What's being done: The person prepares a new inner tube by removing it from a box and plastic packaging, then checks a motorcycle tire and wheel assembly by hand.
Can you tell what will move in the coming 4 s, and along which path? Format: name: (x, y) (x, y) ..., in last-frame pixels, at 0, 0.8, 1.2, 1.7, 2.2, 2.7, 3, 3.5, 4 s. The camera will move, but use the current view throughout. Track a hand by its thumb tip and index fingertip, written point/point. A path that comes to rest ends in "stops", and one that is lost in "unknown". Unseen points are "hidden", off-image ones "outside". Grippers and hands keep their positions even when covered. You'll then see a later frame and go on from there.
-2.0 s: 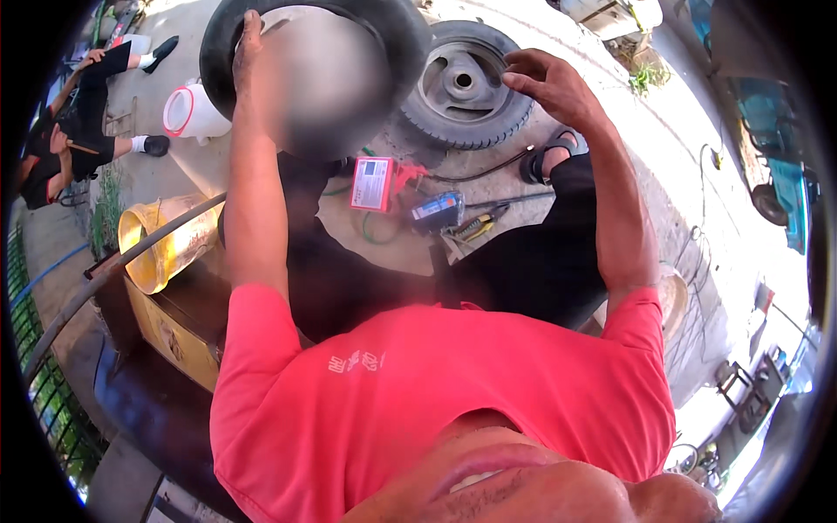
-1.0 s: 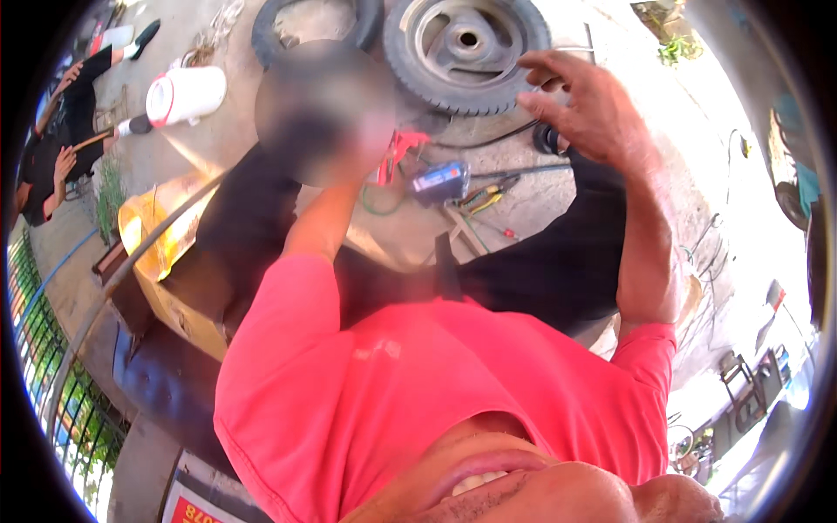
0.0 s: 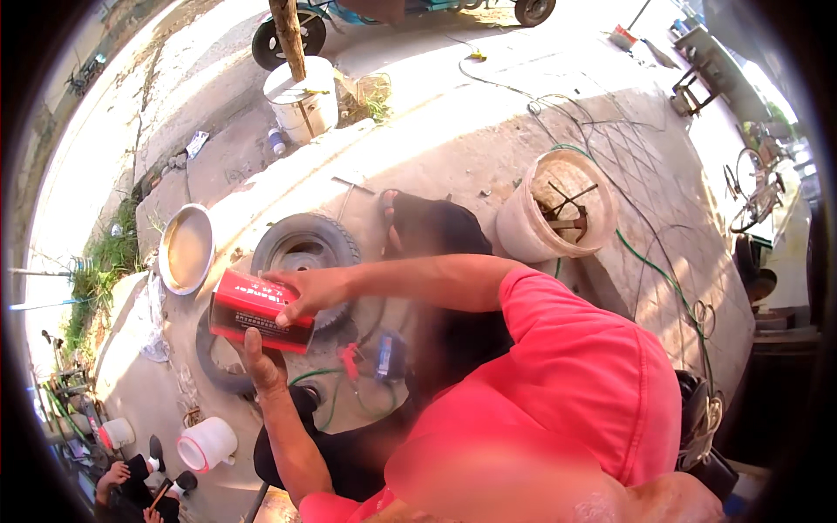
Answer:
red inner tube box: (262, 311) (245, 294) (242, 314) (247, 309) (252, 307) (247, 307) (232, 307) (274, 318) (290, 348)
left hand: (247, 333)/(230, 306) (235, 327)/(216, 304) (248, 320)/(222, 299) (266, 331)/(225, 298) (281, 336)/(230, 299) (281, 326)/(235, 306) (273, 323)/(229, 314) (257, 330)/(217, 312) (291, 349)/(262, 322)
right hand: (281, 328)/(266, 276) (257, 271)/(265, 226) (270, 235)/(270, 250) (276, 228)/(271, 251) (276, 226)/(270, 251) (268, 227)/(260, 234) (263, 239)/(256, 272) (288, 264)/(276, 279) (307, 308)/(294, 322)

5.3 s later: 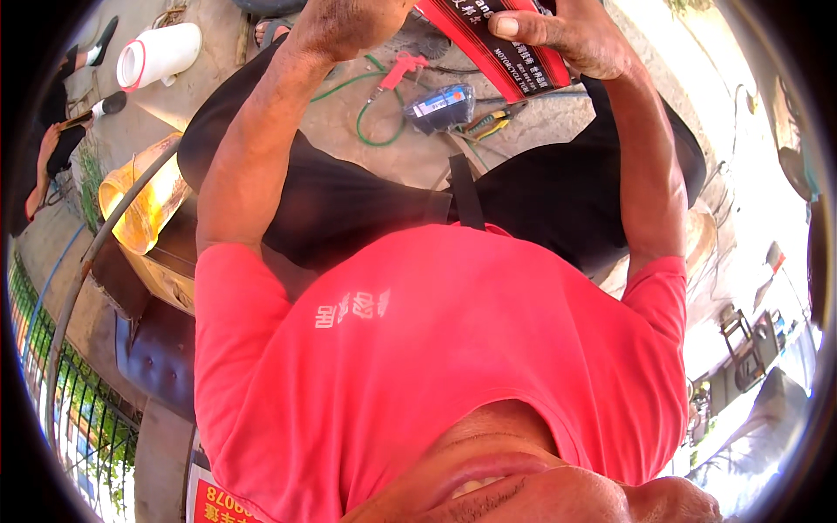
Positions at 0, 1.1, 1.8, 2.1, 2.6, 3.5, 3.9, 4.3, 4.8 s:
red inner tube box: (504, 42) (461, 30) (474, 24) (534, 26) (555, 5) outside outside (551, 9) (475, 46)
folded new black inner tube: (441, 109) (441, 109) (441, 109) (446, 104) (447, 89) (477, 92) (472, 93) (400, 19) outside
clear plastic bag: (441, 109) (441, 109) (441, 109) (446, 104) (447, 89) (477, 92) (472, 93) (405, 11) outside
left hand: outside outside outside (450, 115)/(442, 85) (443, 100)/(446, 80) (452, 118)/(457, 75) (465, 120)/(455, 82) (399, 40)/(389, 25) outside
right hand: (483, 21)/outside (465, 54)/outside (482, 37)/outside outside outside outside outside (538, 22)/outside (465, 70)/outside

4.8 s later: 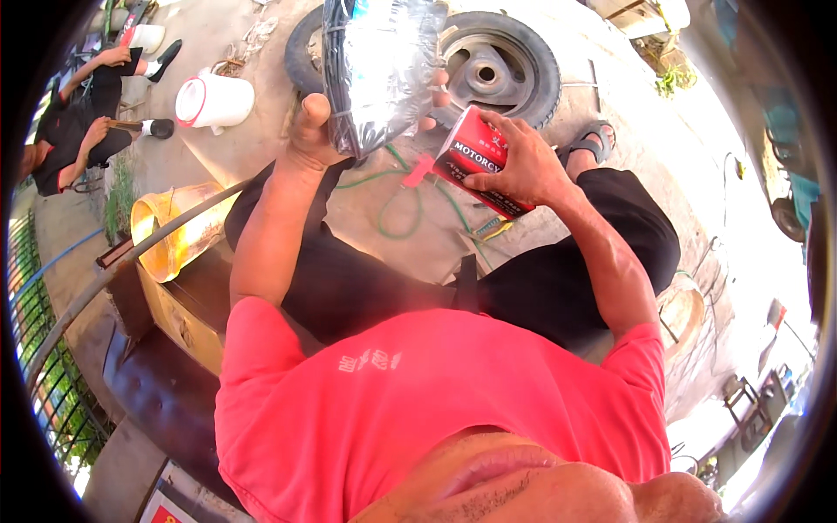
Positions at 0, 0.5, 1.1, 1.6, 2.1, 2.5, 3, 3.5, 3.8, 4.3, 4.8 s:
red inner tube box: (484, 161) (449, 183) (457, 180) (449, 193) (437, 160) stops
folded new black inner tube: (379, 72) (353, 65) (393, 72) (420, 59) (486, 94) (500, 84) (491, 87) (487, 99) (489, 96) (491, 105) (461, 107)
clear plastic bag: (385, 72) (358, 64) (396, 71) (423, 56) (491, 92) (503, 84) (491, 87) (487, 99) (489, 96) (491, 108) (461, 107)
blue and white paper label: (373, 39) (338, 50) (381, 57) hidden hidden hidden hidden hidden hidden hidden hidden
left hand: (316, 103)/(425, 50) (311, 75)/(413, 48) (341, 99)/(405, 76) (429, 119)/(402, 48) (461, 143)/(453, 77) (435, 105)/(424, 74) (436, 96)/(429, 87) (431, 104)/(428, 99) (424, 86)/(418, 89) (426, 83)/(438, 75) (437, 111)/(431, 111)
right hand: (474, 182)/(488, 111) (453, 207)/(456, 141) (457, 200)/(464, 133) (450, 219)/(449, 156) (501, 89)/(474, 87) (507, 101)/(485, 85) (509, 120)/(493, 90) (499, 137)/(486, 109) (493, 144)/(484, 115) (522, 125)/(488, 98) (470, 115)/(494, 79)

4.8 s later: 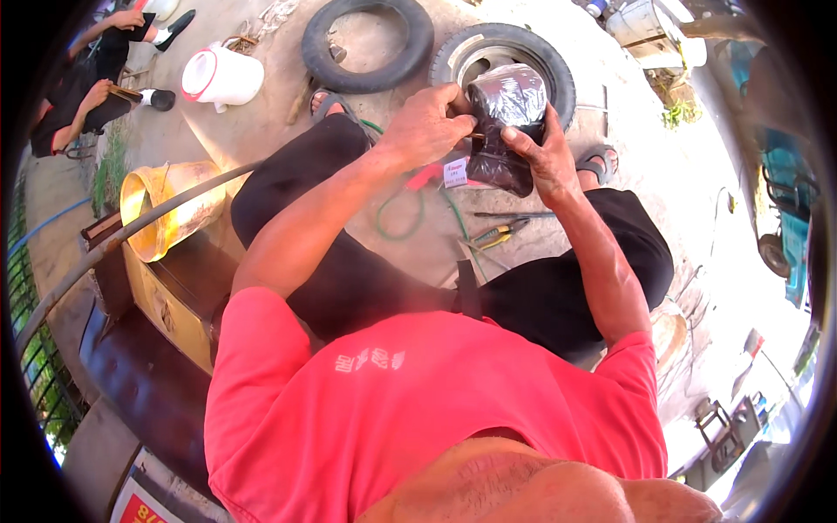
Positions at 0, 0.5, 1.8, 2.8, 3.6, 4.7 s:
folded new black inner tube: (506, 124) (510, 132) (503, 164) (508, 182) (578, 147) (548, 143)
clear plastic bag: (506, 124) (510, 132) (499, 169) (504, 183) (572, 142) (540, 150)
left hand: (475, 122)/(467, 121) (489, 126)/(482, 126) (481, 118)/(496, 106) (473, 125)/(475, 121) (497, 90)/(500, 87) (505, 93)/(499, 94)
right hand: (507, 132)/(528, 98) (491, 152)/(532, 100) (534, 181)/(483, 150) (552, 206)/(483, 163) (588, 192)/(561, 101) (577, 188)/(527, 118)

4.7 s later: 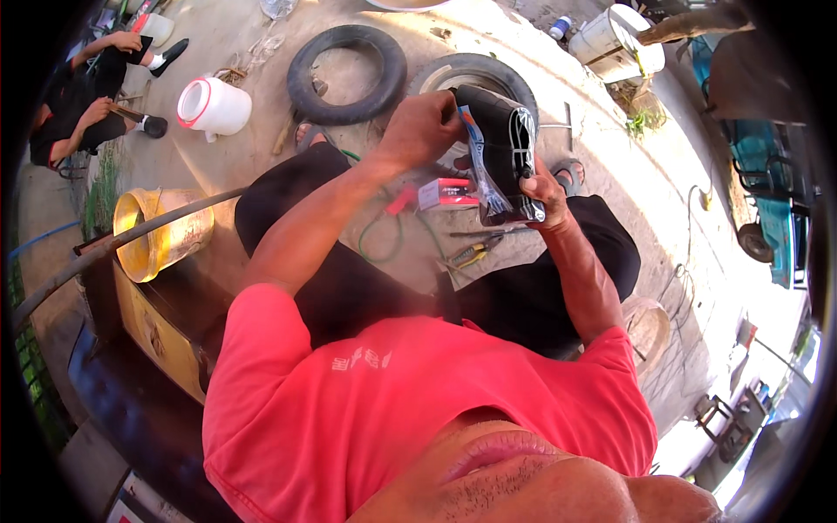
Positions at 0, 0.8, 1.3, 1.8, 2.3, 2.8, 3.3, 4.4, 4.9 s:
folded new black inner tube: (501, 150) (483, 128) (478, 153) (476, 155) (454, 133) (419, 82) (465, 108) (583, 102) (555, 105)
clear plastic bag: (494, 157) (484, 124) (481, 153) (478, 155) (456, 149) (441, 103) (457, 151) (494, 177) (479, 234)
blue and white paper label: (477, 157) hidden hidden hidden hidden hidden hidden (586, 80) (552, 85)
left hand: (462, 112)/(458, 114) (487, 138)/(486, 115) (477, 147)/(474, 133) (473, 137)/(470, 135) (447, 101)/(442, 110) (398, 64)/(402, 67) (452, 86)/(456, 91) (440, 178)/(448, 175) (464, 124)/(471, 107)
right hand: (525, 181)/(482, 131) (478, 171)/(513, 98) (507, 134)/(514, 109) (508, 129)/(512, 123) (469, 166)/(477, 159) (444, 271)/(440, 256) (453, 143)/(485, 98) (621, 103)/(604, 85) (594, 104)/(568, 94)

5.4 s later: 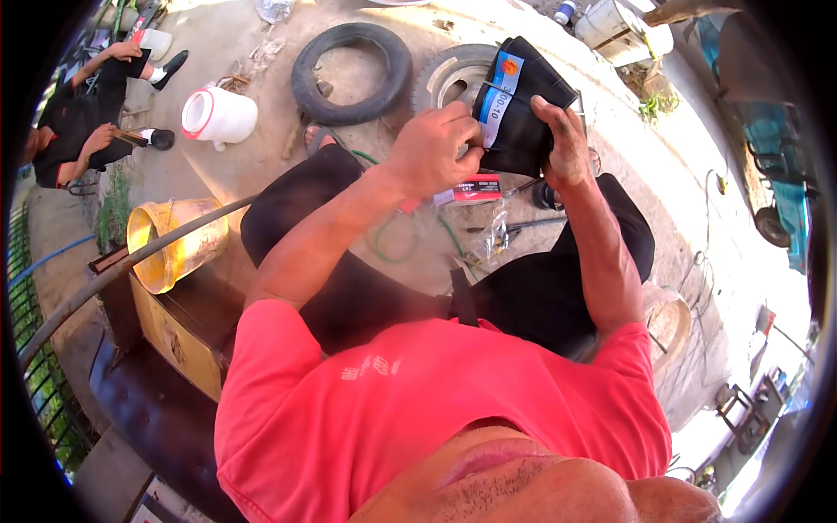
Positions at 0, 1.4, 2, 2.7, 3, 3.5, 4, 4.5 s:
folded new black inner tube: (521, 107) (538, 103) (487, 147) (498, 113) (472, 110) (476, 112) (498, 157) (492, 172)
blue and white paper label: (498, 99) (521, 90) (463, 147) (471, 188) (474, 206) (474, 206) (474, 206) hidden
left hand: (477, 152)/(475, 144) (461, 147)/(465, 123) (451, 119)/(446, 116) (470, 113)/(465, 100) (470, 128)/(473, 95) (485, 155)/(478, 115) (459, 180)/(460, 120) (463, 179)/(470, 114)
right hand: (543, 104)/(528, 98) (568, 88)/(549, 85) (494, 159)/(487, 124) (499, 150)/(504, 105) (508, 128)/(522, 90) (492, 136)/(510, 108) (515, 154)/(506, 120) (504, 171)/(489, 144)

